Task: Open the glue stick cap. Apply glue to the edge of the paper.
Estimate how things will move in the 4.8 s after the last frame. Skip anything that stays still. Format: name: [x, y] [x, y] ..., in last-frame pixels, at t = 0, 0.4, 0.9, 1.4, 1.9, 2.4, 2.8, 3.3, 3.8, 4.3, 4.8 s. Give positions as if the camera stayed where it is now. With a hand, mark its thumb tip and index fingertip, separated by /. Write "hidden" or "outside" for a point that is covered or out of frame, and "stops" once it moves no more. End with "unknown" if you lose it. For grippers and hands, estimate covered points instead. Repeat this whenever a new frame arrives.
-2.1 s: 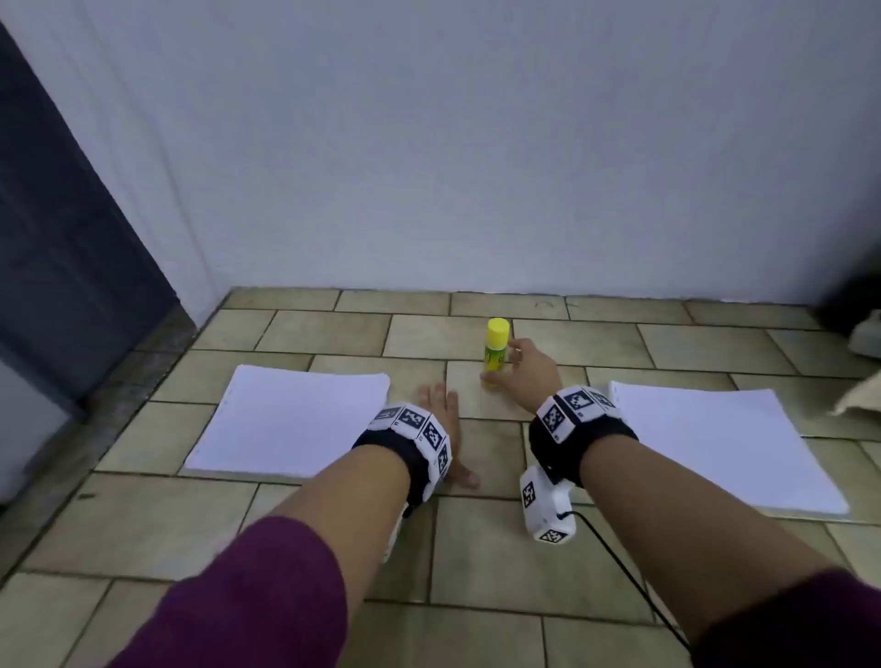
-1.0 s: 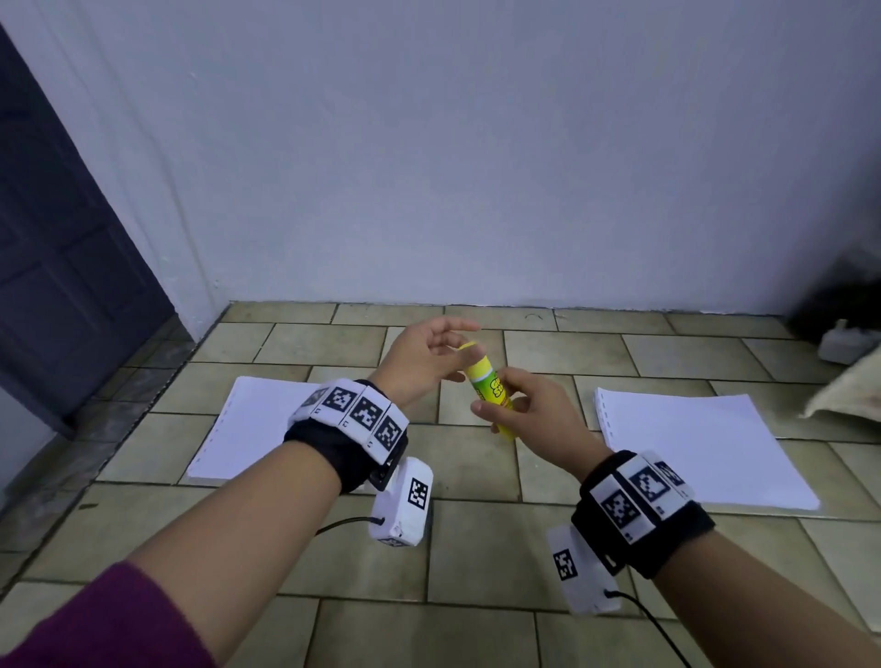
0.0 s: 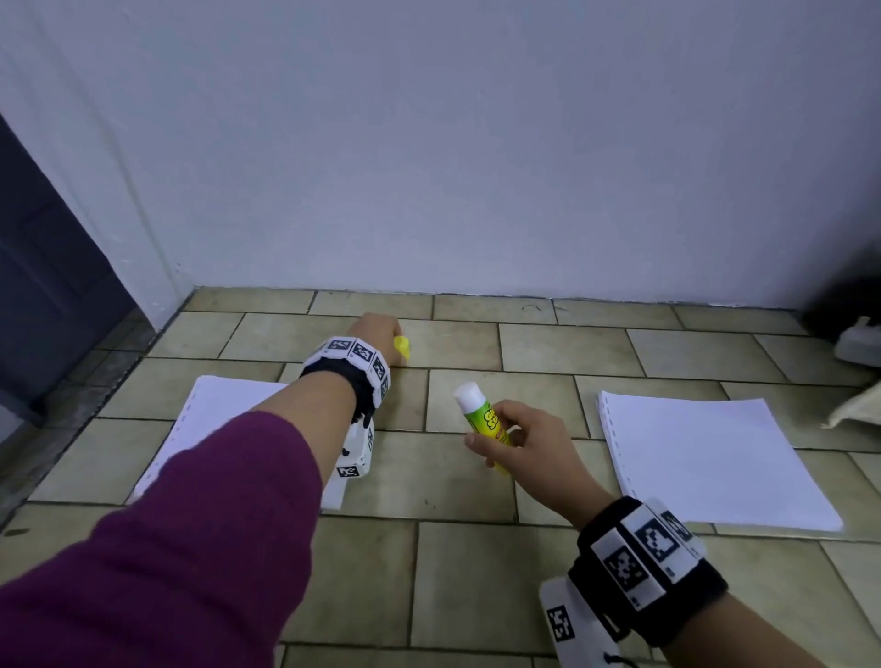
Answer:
yellow glue stick: [486, 424] [514, 376] [502, 363] [506, 373] [510, 373] [513, 386] [624, 389] [642, 417] [640, 423] [636, 420] [611, 379]
white perforated paper sheet: [220, 413] [220, 413] [220, 413] [220, 413] [220, 413] [220, 413] [220, 413] [242, 464] [329, 427] [493, 489] [519, 480]
left hand: [400, 359]/[396, 341] [497, 352]/[478, 343] [498, 363]/[499, 354] [505, 371]/[502, 351] [509, 372]/[509, 352] [518, 390]/[511, 367] [402, 436]/[382, 410] [339, 498]/[310, 449] [383, 429]/[383, 403] [530, 503]/[506, 458] [513, 489]/[523, 431]
right hand: [465, 435]/[480, 433] [494, 386]/[528, 368] [517, 406]/[536, 382] [539, 387]/[524, 409] [541, 386]/[521, 412] [514, 414]/[513, 416] [603, 416]/[614, 428] [632, 446]/[639, 459] [630, 449]/[640, 463] [628, 450]/[637, 448] [599, 387]/[613, 378]

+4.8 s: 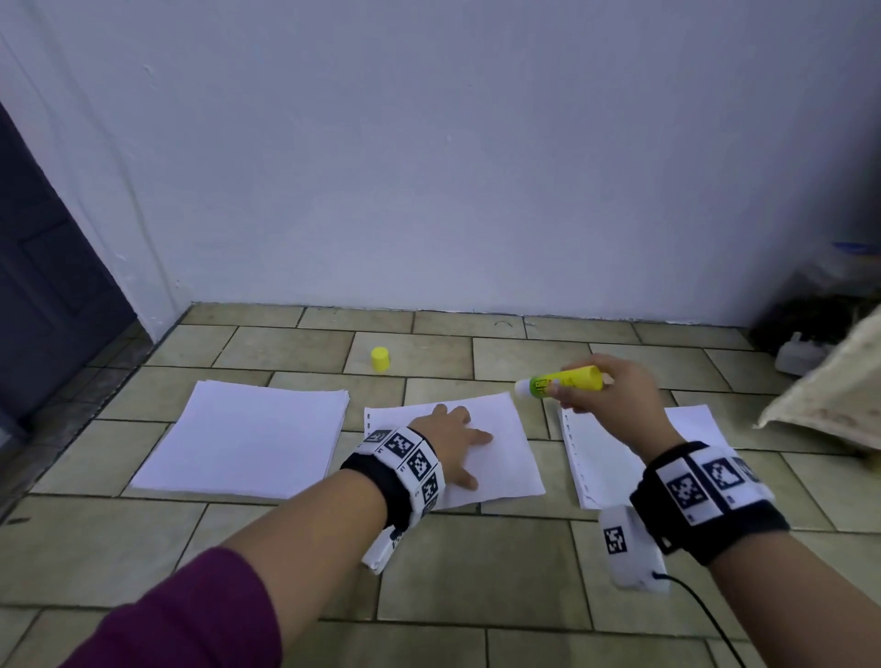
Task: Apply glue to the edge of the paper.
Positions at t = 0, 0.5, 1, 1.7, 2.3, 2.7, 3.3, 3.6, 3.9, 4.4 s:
yellow glue stick: [560, 381] [505, 376] [535, 438] [530, 381] [490, 381] [536, 459] [543, 394] [518, 386] [490, 380] [536, 435]
white perforated paper sheet: [457, 449] [453, 446] [454, 448] [454, 473] [458, 466] [463, 468] [465, 471] [451, 475] stops
left hand: [477, 484]/[489, 433] [468, 488]/[487, 426] [468, 470]/[486, 425] [450, 471]/[467, 428] [451, 476]/[460, 426] [451, 481]/[459, 426] [435, 500]/[473, 451] [450, 503]/[464, 441] [452, 501]/[464, 437] [429, 480]/[461, 439]
right hand: [550, 389]/[562, 380] [507, 381]/[506, 363] [534, 445]/[526, 426] [529, 382]/[536, 374] [486, 391]/[482, 375] [542, 463]/[522, 451] [536, 403]/[533, 385] [514, 393]/[513, 377] [493, 388]/[486, 372] [537, 442]/[521, 427]

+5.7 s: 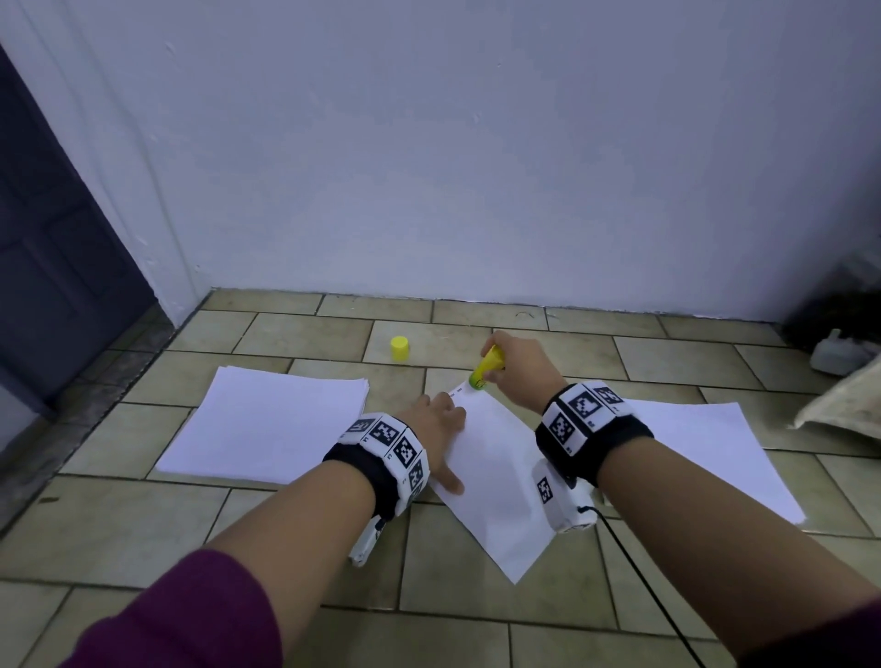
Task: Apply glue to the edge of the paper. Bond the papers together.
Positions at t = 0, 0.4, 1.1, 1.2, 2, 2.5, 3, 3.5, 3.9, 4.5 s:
yellow glue stick: [486, 368] [549, 424] [570, 345] [538, 342] [445, 339] stops
white perforated paper sheet: [496, 475] [497, 474] [489, 456] [488, 451] [483, 446] [483, 446] [483, 446] [502, 448] [526, 410] [524, 409]
white perforated paper sheet: [702, 452] [702, 452] [702, 452] [702, 452] [702, 452] [702, 452] [702, 455] [644, 398] [491, 445] [475, 439]
left hand: [459, 492]/[456, 427] [461, 489]/[457, 424] [437, 469]/[445, 412] [439, 472]/[442, 413] [440, 472]/[443, 408] [443, 468]/[440, 406] [439, 469]/[426, 419] [447, 469]/[425, 422] [447, 469]/[427, 408] [433, 477]/[423, 425]
right hand: [487, 371]/[485, 354] [547, 425]/[535, 411] [582, 339]/[565, 345] [543, 342]/[528, 344] [436, 355]/[448, 334] [574, 413]/[598, 394] [631, 493]/[662, 432] [583, 412]/[599, 400] [445, 463]/[475, 432] [443, 450]/[479, 434]

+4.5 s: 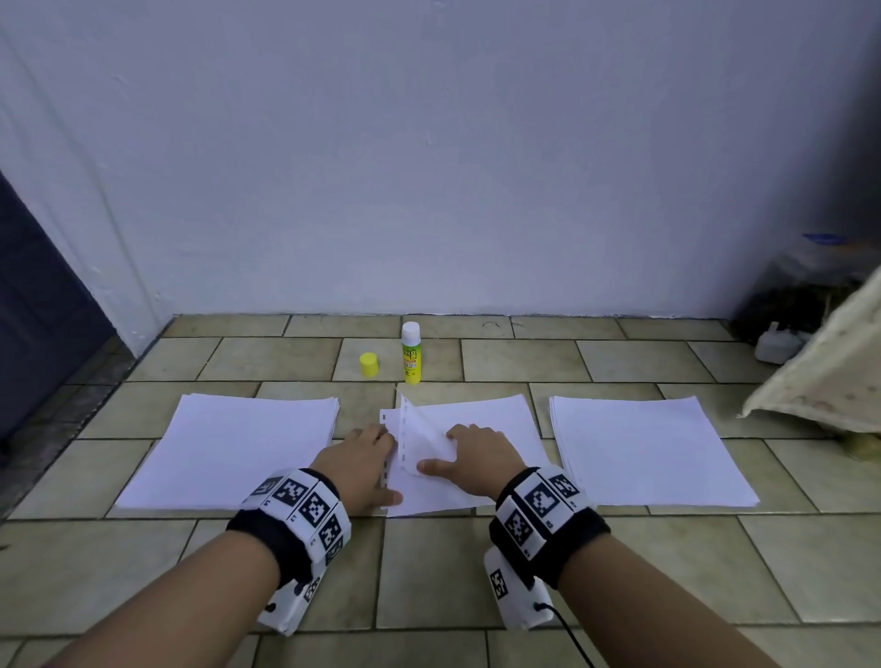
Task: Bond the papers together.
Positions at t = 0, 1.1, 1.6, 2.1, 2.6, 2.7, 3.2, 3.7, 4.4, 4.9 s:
white perforated paper sheet: [434, 448] [434, 445] [458, 451] [461, 451] [460, 453] [459, 452] [459, 451] [459, 449] [448, 455] [440, 517]
left hand: [407, 491]/[395, 440] [403, 490]/[390, 437] [393, 497]/[383, 422] [392, 496]/[384, 426] [388, 472]/[384, 425] [395, 477]/[387, 423] [395, 489]/[388, 430] [394, 485]/[387, 425] [393, 496]/[376, 443] [422, 493]/[417, 459]
right hand: [415, 463]/[451, 445] [415, 474]/[437, 422] [420, 501]/[438, 432] [414, 470]/[439, 435] [426, 492]/[440, 439] [427, 494]/[441, 440] [429, 489]/[447, 435] [412, 480]/[396, 420] [485, 464]/[510, 409] [435, 473]/[441, 439]

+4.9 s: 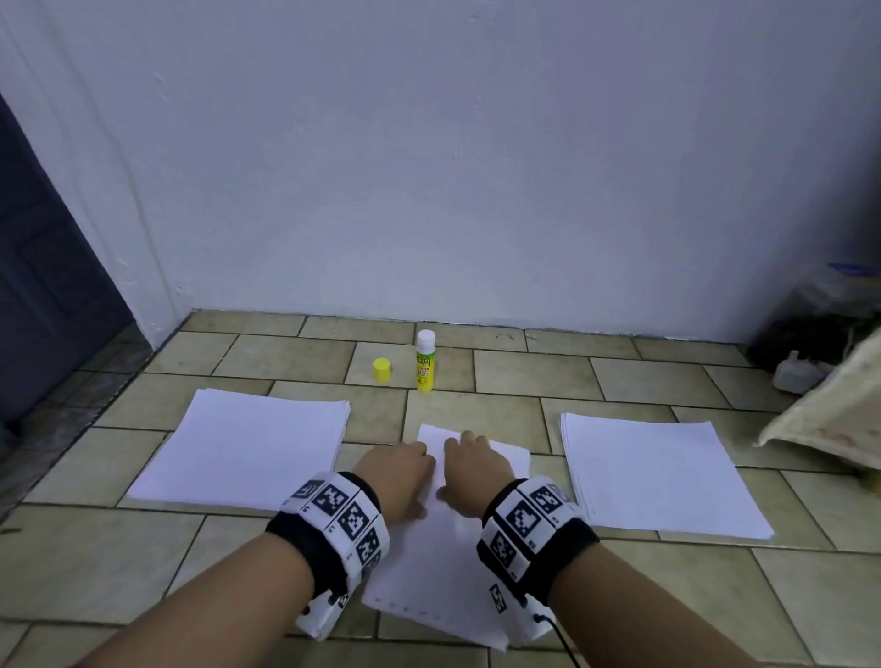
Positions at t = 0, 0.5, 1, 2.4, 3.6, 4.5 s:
white perforated paper sheet: [452, 530] [455, 515] [459, 512] [448, 508] [468, 505] [448, 483]
left hand: [429, 503]/[425, 468] [414, 505]/[399, 431] [414, 488]/[390, 448] [424, 496]/[420, 447] [427, 508]/[406, 454] [403, 498]/[382, 421]
right hand: [443, 484]/[451, 449] [432, 481]/[419, 429] [464, 468]/[476, 430] [473, 460]/[471, 450] [479, 489]/[494, 436] [493, 515]/[516, 429]

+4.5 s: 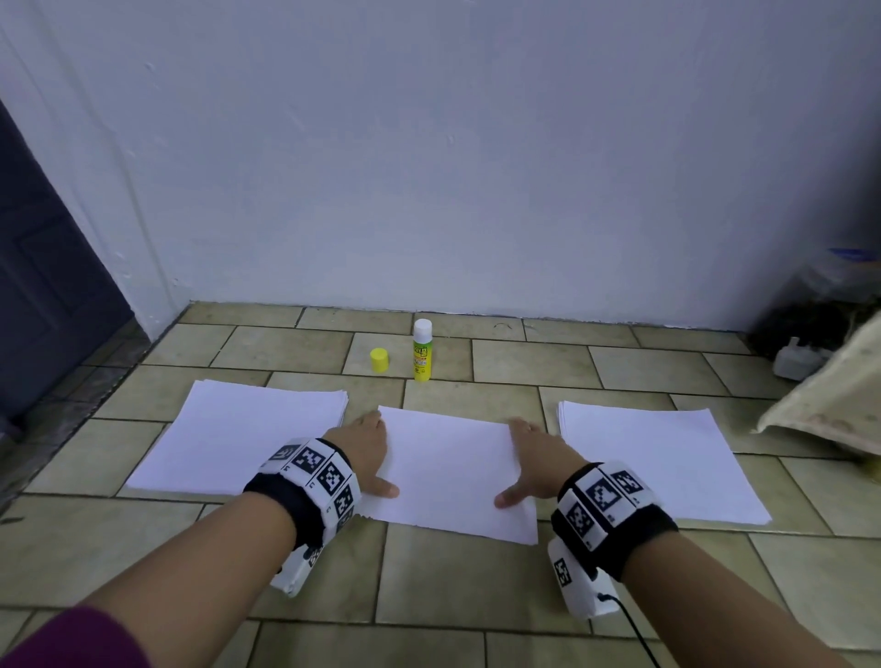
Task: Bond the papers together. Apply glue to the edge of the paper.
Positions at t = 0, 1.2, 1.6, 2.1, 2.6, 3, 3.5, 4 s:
white perforated paper sheet: [446, 471] [541, 381] [536, 344] [529, 353] stops
white perforated paper sheet: [241, 437] [241, 437] [241, 437] [241, 437] [241, 437] [241, 437] [236, 431] [408, 446]
left hand: [401, 486]/[379, 410] [395, 477]/[395, 419] [390, 479]/[405, 403] [385, 478]/[404, 403] [386, 478]/[405, 401] [364, 455]/[348, 376] [302, 483]/[283, 451] [454, 472]/[451, 478]
right hand: [490, 502]/[513, 417] [618, 388]/[584, 369] [580, 359]/[574, 334] [567, 378]/[566, 360] [553, 465]/[579, 383] [562, 523]/[570, 426] [560, 519]/[567, 423] [577, 432]/[572, 427]

